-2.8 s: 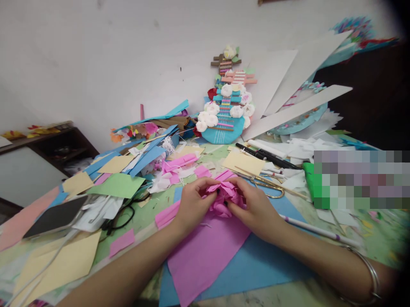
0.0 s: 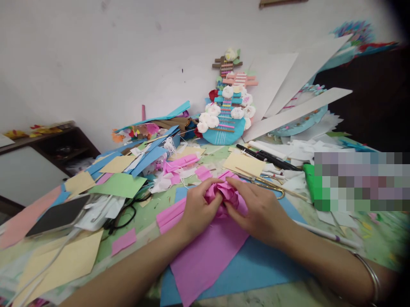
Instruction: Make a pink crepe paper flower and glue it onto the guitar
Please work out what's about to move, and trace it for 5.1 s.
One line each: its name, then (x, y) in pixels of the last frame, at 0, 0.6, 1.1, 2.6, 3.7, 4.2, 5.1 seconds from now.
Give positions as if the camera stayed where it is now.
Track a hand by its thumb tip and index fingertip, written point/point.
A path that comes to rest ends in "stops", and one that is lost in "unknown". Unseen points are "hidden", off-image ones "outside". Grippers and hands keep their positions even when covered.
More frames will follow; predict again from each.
pink crepe paper flower: (223, 198) (226, 203) (224, 199) (226, 188) (227, 193) (229, 193) (235, 192)
left hand: (218, 193)/(225, 185) (223, 195)/(232, 191) (226, 206)/(233, 184) (221, 194)/(221, 178) (216, 191)/(218, 189) (217, 190)/(223, 181) (224, 197)/(226, 180)
right hand: (230, 200)/(227, 181) (232, 195)/(227, 189) (236, 193)/(232, 197) (233, 197)/(231, 195) (231, 200)/(228, 193) (232, 201)/(227, 188) (232, 188)/(230, 179)

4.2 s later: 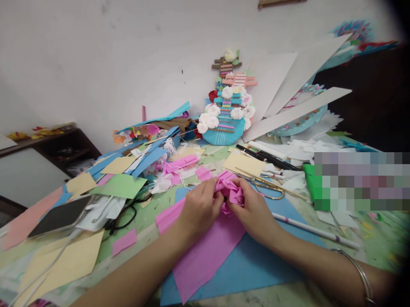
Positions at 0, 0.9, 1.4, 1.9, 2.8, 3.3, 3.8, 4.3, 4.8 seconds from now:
pink crepe paper flower: (229, 193) (235, 193) (233, 195) (227, 185) (226, 194) (231, 192) (228, 194) (227, 194) (221, 191)
left hand: (216, 191)/(222, 181) (223, 197)/(225, 180) (230, 203)/(235, 194) (223, 195)/(215, 169) (228, 197)/(226, 181) (225, 199)/(222, 180) (228, 225)/(224, 178) (232, 217)/(226, 179) (233, 212)/(225, 173)
right hand: (231, 201)/(226, 189) (231, 189)/(229, 179) (234, 193)/(228, 188) (238, 179)/(231, 173) (233, 190)/(225, 180) (244, 179)/(234, 174) (241, 210)/(235, 194) (238, 204)/(235, 191) (232, 199)/(226, 184)

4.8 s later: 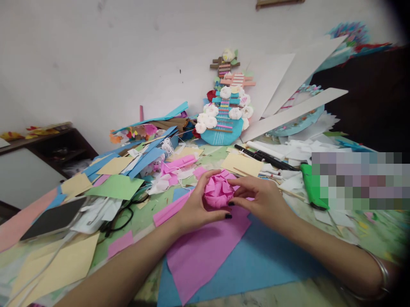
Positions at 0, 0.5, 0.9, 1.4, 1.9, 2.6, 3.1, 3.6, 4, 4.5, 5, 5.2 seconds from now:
pink crepe paper flower: (218, 192) (215, 190) (215, 192) (217, 192) (213, 190) (217, 197) (221, 200) (221, 200) (219, 197) (219, 198) (217, 201) (218, 202)
left hand: (231, 213)/(222, 173) (219, 196)/(219, 174) (219, 202)/(223, 178) (228, 201)/(222, 176) (223, 206)/(220, 173) (225, 219)/(225, 176) (226, 218)/(229, 177) (231, 221)/(230, 177) (227, 209)/(228, 179) (227, 215)/(223, 178) (226, 207)/(225, 182) (224, 204)/(226, 183)
right hand: (230, 200)/(224, 184) (230, 201)/(225, 183) (228, 203)/(224, 187) (230, 200)/(225, 188) (231, 204)/(228, 204) (232, 202)/(229, 205) (232, 200)/(229, 205) (232, 201)/(230, 205) (235, 196)/(231, 196) (233, 196)/(231, 192) (227, 202)/(229, 196) (229, 202)/(228, 199)

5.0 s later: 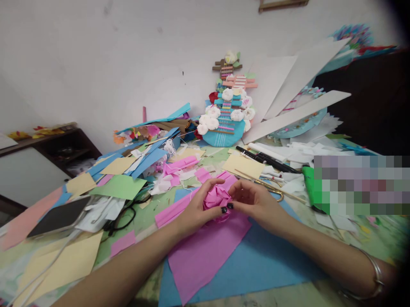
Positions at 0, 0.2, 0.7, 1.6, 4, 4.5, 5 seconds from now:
left hand: (227, 209)/(226, 183) (225, 206)/(227, 185) (222, 210)/(230, 186) (223, 210)/(233, 190) (213, 192)/(230, 184) (216, 198)/(225, 182) (218, 198)/(222, 182)
right hand: (228, 204)/(230, 198) (230, 204)/(229, 200) (233, 201)/(225, 193) (234, 195)/(225, 191) unknown

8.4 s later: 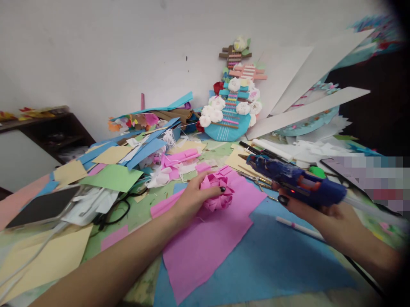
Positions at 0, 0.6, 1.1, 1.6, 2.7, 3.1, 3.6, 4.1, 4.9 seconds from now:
pink crepe paper flower: (217, 192) (218, 200) (230, 208) (229, 209) (230, 205) (227, 197) (228, 187) (230, 186) (218, 186)
blue hot glue gun: (301, 182) (253, 201) (254, 190) (254, 190) (254, 190) (254, 190) (257, 201) (259, 200) (260, 199)
left hand: (226, 189)/(222, 174) (225, 203)/(224, 183) (240, 210)/(240, 201) (239, 203)/(241, 201) (226, 178)/(238, 190) (227, 204)/(223, 181) (226, 206)/(225, 173) (231, 203)/(234, 177) (223, 181)/(218, 171)
right hand: (280, 197)/(279, 186) (256, 213)/(262, 205) (256, 226)/(238, 190) (250, 234)/(231, 198) (254, 223)/(237, 193) (267, 196)/(277, 201) (262, 202)/(252, 195) (260, 206)/(249, 199) (275, 209)/(269, 203)

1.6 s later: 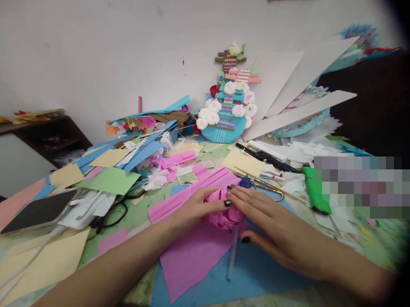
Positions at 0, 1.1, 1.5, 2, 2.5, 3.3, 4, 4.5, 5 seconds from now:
pink crepe paper flower: (224, 209) (224, 205) (223, 197) (223, 188) (225, 187) (213, 187) (208, 186) (215, 192) (216, 191)
blue hot glue gun: (245, 188) (245, 188) (245, 188) (249, 200) (251, 199) (254, 199) (268, 188) stops
left hand: (233, 203)/(236, 201) (220, 179)/(233, 191) (222, 204)/(219, 182) (221, 206)/(220, 174) (226, 203)/(229, 178) (219, 182)/(214, 172) (214, 183)/(208, 187) (222, 188)/(220, 187) (224, 191)/(223, 182)
right hand: (244, 233)/(225, 198) (247, 221)/(231, 194) (260, 196)/(270, 200) (256, 201)/(247, 195) (254, 206)/(244, 199) (269, 208)/(264, 203) (266, 204)/(265, 212) (265, 205)/(267, 217) (266, 204)/(278, 219)

